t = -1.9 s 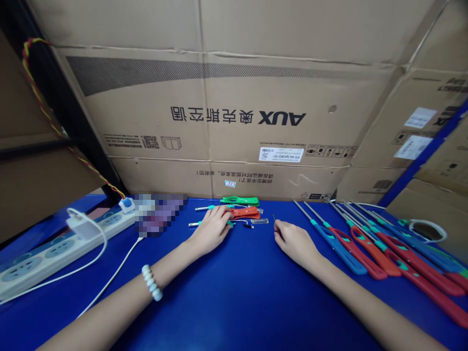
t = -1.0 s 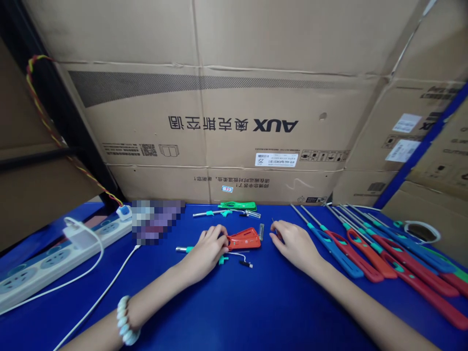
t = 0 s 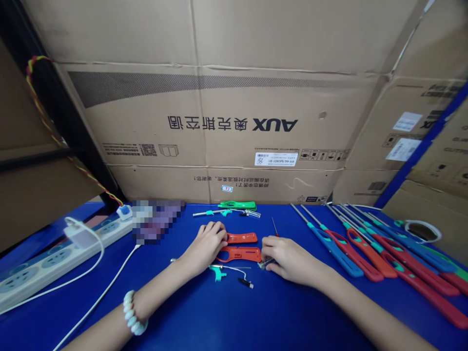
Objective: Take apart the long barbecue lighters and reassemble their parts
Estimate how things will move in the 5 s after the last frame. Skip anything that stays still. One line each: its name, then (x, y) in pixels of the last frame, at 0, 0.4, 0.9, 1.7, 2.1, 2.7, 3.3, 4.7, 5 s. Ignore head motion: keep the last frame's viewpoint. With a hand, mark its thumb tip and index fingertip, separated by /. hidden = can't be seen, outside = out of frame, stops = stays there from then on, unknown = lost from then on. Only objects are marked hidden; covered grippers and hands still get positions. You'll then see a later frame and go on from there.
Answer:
orange lighter casing cover half: (238, 238) (242, 243) (254, 241) (255, 245) (256, 245) (238, 242) stops
clear lighter fuel tank: (266, 262) (271, 263) (272, 261) (272, 259) (271, 258) (263, 256) (262, 255) (254, 271) (255, 271)
left hand: (224, 240)/(225, 245) (229, 242)/(226, 243) (251, 240)/(251, 244) (248, 237)/(253, 244) (253, 241)/(253, 249) (248, 256)/(245, 254) (246, 253)/(241, 261) (247, 271)/(241, 285) (246, 272)/(243, 287)
right hand: (269, 266)/(266, 265) (273, 268)/(271, 267) (273, 265)/(271, 264) (273, 262)/(271, 262) (273, 260)/(269, 261) (261, 260)/(260, 259) (260, 259)/(258, 259) (251, 277)/(259, 281) (252, 275)/(256, 280)

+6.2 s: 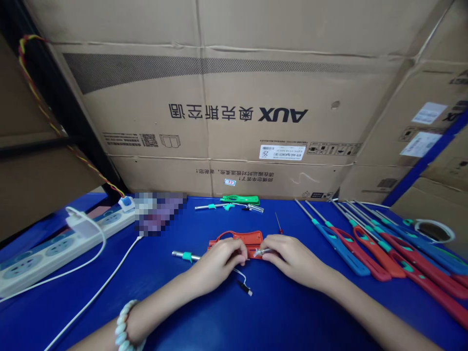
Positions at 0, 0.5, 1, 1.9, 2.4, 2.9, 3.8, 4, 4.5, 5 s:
orange lighter casing base half: (251, 252) (251, 252) (251, 252) (251, 252) (251, 252) (251, 252) (251, 252) (251, 252) (239, 255) (237, 260)
metal lighter nozzle with green collar and wires: (187, 256) (188, 256) (188, 256) (189, 256) (188, 256) (182, 255) (215, 269) (214, 257) (215, 253) (217, 259)
clear lighter fuel tank: (263, 252) (261, 255) (261, 256) (259, 258) (258, 260) (256, 258) (260, 263) (257, 253) (257, 252) (255, 257)
left hand: (244, 257)/(247, 264) (247, 255)/(248, 263) (246, 256)/(248, 265) (245, 257)/(247, 267) (245, 257)/(245, 268) (244, 256)/(245, 259) (201, 263)/(212, 268) (202, 256)/(214, 259) (204, 251)/(213, 252) (204, 257)/(215, 261)
right hand: (263, 254)/(261, 258) (261, 259)/(261, 264) (260, 260)/(261, 265) (258, 261)/(259, 267) (257, 262)/(260, 270) (254, 262)/(255, 266) (259, 266)/(258, 269) (257, 255)/(254, 256) (254, 251)/(257, 254) (255, 255)/(256, 259)

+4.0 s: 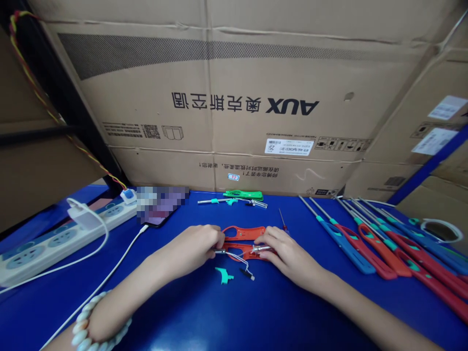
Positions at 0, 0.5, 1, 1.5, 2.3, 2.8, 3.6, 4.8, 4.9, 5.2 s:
orange lighter casing base half: (243, 251) (244, 250) (243, 256) (245, 256) (248, 256) stops
metal lighter nozzle with green collar and wires: (218, 252) (218, 247) (221, 253) (222, 252) (179, 254) (181, 254) (183, 254) (187, 251) stops
left hand: (206, 250)/(218, 253) (207, 246)/(217, 247) (208, 252)/(219, 255) (211, 250)/(222, 254) (221, 249)/(224, 256) (225, 252)/(226, 257) (226, 250)/(234, 256) (230, 253)/(245, 255) stops
right hand: (261, 251)/(258, 251) (259, 247)/(261, 250) (260, 251)/(260, 254) (267, 249)/(266, 255) (271, 248)/(270, 255) (269, 253)/(269, 259) (266, 260)/(256, 264) (266, 262)/(249, 259) stops

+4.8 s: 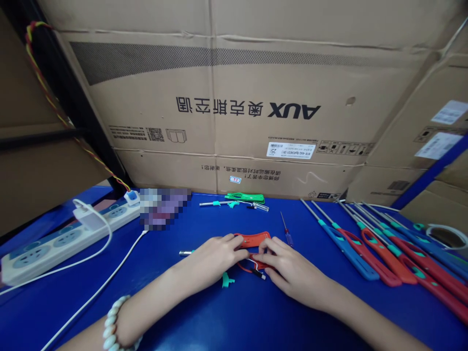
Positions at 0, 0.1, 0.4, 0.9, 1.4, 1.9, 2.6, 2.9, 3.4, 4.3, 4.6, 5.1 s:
metal lighter nozzle with green collar and wires: (188, 253) (188, 252) (188, 253) (188, 253) (188, 253) (195, 251) (197, 249) (197, 250) (196, 252) (188, 262) (180, 266) hidden
left hand: (232, 256)/(246, 259) (231, 256)/(246, 259) (230, 256)/(245, 258) (229, 256)/(246, 260) (229, 255)/(244, 260) (231, 256)/(245, 258) (234, 262)/(246, 260) (238, 268)/(248, 259) (239, 267)/(248, 262) (233, 262)/(250, 263) (234, 264)/(250, 264) (227, 286)/(237, 277)
right hand: (267, 266)/(250, 262) (267, 266)/(250, 262) (267, 266)/(250, 261) (268, 265)/(252, 264) (269, 265)/(253, 266) (268, 268)/(256, 266) (266, 265)/(256, 266) (267, 266)/(256, 265) (267, 267)/(260, 267) (266, 264)/(260, 267) (267, 263)/(261, 267) (266, 266)/(266, 268)

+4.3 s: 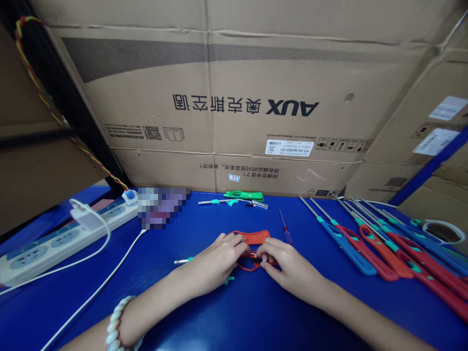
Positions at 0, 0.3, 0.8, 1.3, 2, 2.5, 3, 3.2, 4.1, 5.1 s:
metal lighter nozzle with green collar and wires: (187, 260) (179, 264) hidden hidden hidden (172, 272) hidden hidden hidden (171, 276)
green lighter trigger: (229, 280) (229, 280) (227, 275) (229, 276) (248, 260) (248, 261) (247, 267) (247, 265) (249, 262) (251, 264)
left hand: (233, 260)/(249, 260) (233, 262)/(249, 262) (226, 283)/(237, 275) (223, 279)/(232, 278) (246, 258)/(248, 262) (245, 259)/(250, 262) (244, 263)/(248, 268) (246, 263)/(249, 266) (248, 259)/(253, 262) (238, 258)/(246, 265)

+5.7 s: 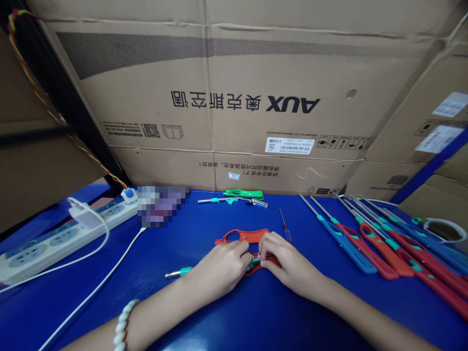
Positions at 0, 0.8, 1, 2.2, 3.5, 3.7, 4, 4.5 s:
metal lighter nozzle with green collar and wires: (184, 271) (185, 272) (185, 271) (194, 245) stops
left hand: (248, 262)/(244, 268) (248, 270)/(244, 272) (245, 273)/(245, 267) (241, 264)/(247, 261) (244, 263)/(248, 260) (245, 264)/(248, 262) (243, 265)/(248, 259) (242, 263)/(246, 263)
right hand: (264, 259)/(265, 265) (267, 270)/(261, 275) (266, 268)/(263, 273) (262, 268)/(253, 262) (268, 243)/(262, 250) (269, 236)/(260, 236) (269, 236)/(261, 236) (276, 243)/(271, 247)

